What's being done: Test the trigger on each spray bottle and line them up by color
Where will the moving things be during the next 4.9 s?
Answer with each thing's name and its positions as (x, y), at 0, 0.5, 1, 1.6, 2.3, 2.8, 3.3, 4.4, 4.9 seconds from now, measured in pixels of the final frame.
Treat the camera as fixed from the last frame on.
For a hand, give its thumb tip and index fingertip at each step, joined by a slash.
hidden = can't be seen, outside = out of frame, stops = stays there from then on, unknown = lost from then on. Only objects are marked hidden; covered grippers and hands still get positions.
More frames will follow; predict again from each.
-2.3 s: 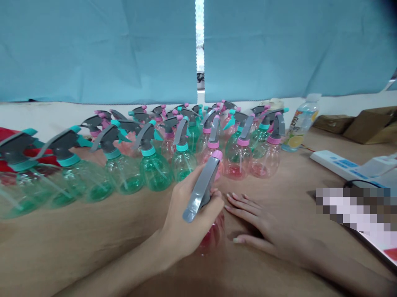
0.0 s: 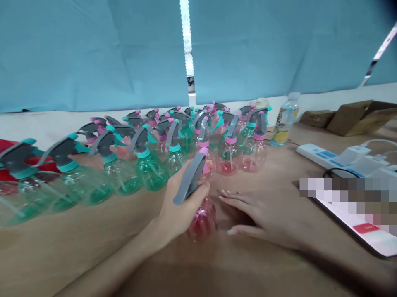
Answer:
pink spray bottle with gray trigger head: (199, 203) (214, 198) (273, 187) (284, 144) (279, 145) stops
left hand: (203, 183)/(204, 181) (227, 181)/(226, 172) (310, 178)/(284, 151) (270, 202)/(264, 182) (270, 203)/(266, 184) (255, 196)/(258, 183) (159, 211)/(165, 202) unknown
right hand: (231, 235)/(222, 199) (239, 256)/(227, 193) (269, 222)/(266, 185) (286, 152)/(288, 139) unknown

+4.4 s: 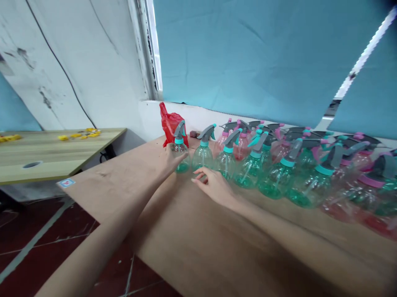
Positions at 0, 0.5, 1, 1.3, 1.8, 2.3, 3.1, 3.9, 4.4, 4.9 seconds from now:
green spray bottle with gray trigger head: hidden hidden (335, 233) outside outside outside outside outside outside outside
right hand: (195, 181)/(194, 175) (224, 236)/(228, 186) (334, 274)/(320, 218) outside/(371, 225) outside/(396, 223) (395, 280)/(364, 236) (396, 281)/(368, 235) stops

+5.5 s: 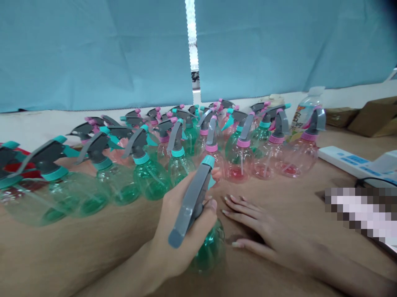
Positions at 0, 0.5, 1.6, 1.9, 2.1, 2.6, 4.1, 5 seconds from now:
left hand: (214, 204)/(222, 188) (209, 203)/(221, 186) (206, 202)/(209, 203) (206, 202)/(211, 200) (209, 201)/(213, 197) (207, 198)/(214, 199) (209, 200)/(215, 199) (209, 202)/(218, 193)

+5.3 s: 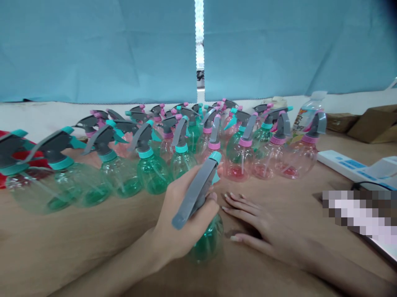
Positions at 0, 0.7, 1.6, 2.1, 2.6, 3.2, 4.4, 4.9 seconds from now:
left hand: (210, 194)/(221, 184) (211, 194)/(220, 180) (213, 196)/(216, 192) (209, 194)/(212, 194) unknown

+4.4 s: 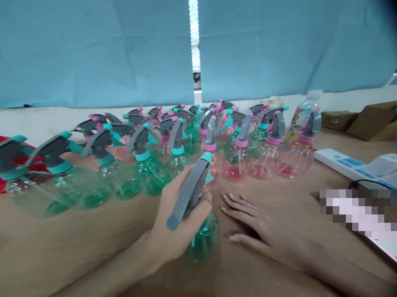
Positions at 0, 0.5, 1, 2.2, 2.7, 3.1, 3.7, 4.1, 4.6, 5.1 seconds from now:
green spray bottle with gray trigger head: (200, 218) (200, 219) (199, 220) (200, 218) (200, 218) (200, 219) (200, 218) (201, 218) (198, 221) (182, 231)
left hand: (208, 197)/(206, 192) (208, 196)/(212, 185) (203, 195)/(206, 194) (207, 195)/(206, 194) (206, 195)/(208, 193) (206, 195)/(209, 191) (206, 194)/(209, 191) (206, 194)/(207, 192) (205, 195)/(207, 190) (189, 206)/(186, 204)
right hand: (234, 240)/(222, 208) (234, 240)/(222, 208) (234, 240)/(222, 208) (234, 240)/(221, 208) (234, 239)/(223, 209) (233, 239)/(223, 208) (234, 240)/(223, 209) (233, 239)/(222, 208) (232, 238)/(221, 208) (222, 237)/(212, 207)

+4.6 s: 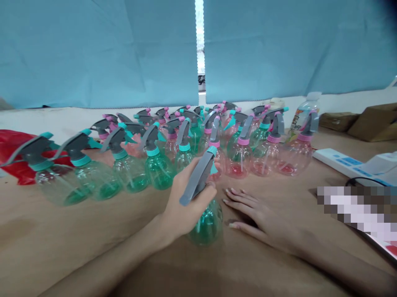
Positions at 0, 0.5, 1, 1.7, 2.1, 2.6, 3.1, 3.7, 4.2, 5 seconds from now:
green spray bottle with gray trigger head: (204, 205) (191, 212) (187, 214) (185, 216) (183, 217) (184, 216) (184, 216) (185, 215) (185, 216) (180, 222)
left hand: (210, 184)/(212, 179) (196, 193)/(194, 191) (194, 193)/(191, 193) (194, 194)/(187, 196) (192, 195)/(186, 199) (194, 193)/(193, 193) (196, 193)/(191, 194) (196, 192)/(193, 192) (196, 193)/(192, 195) (192, 197)/(194, 196)
right hand: (233, 227)/(223, 201) (224, 226)/(215, 200) stops

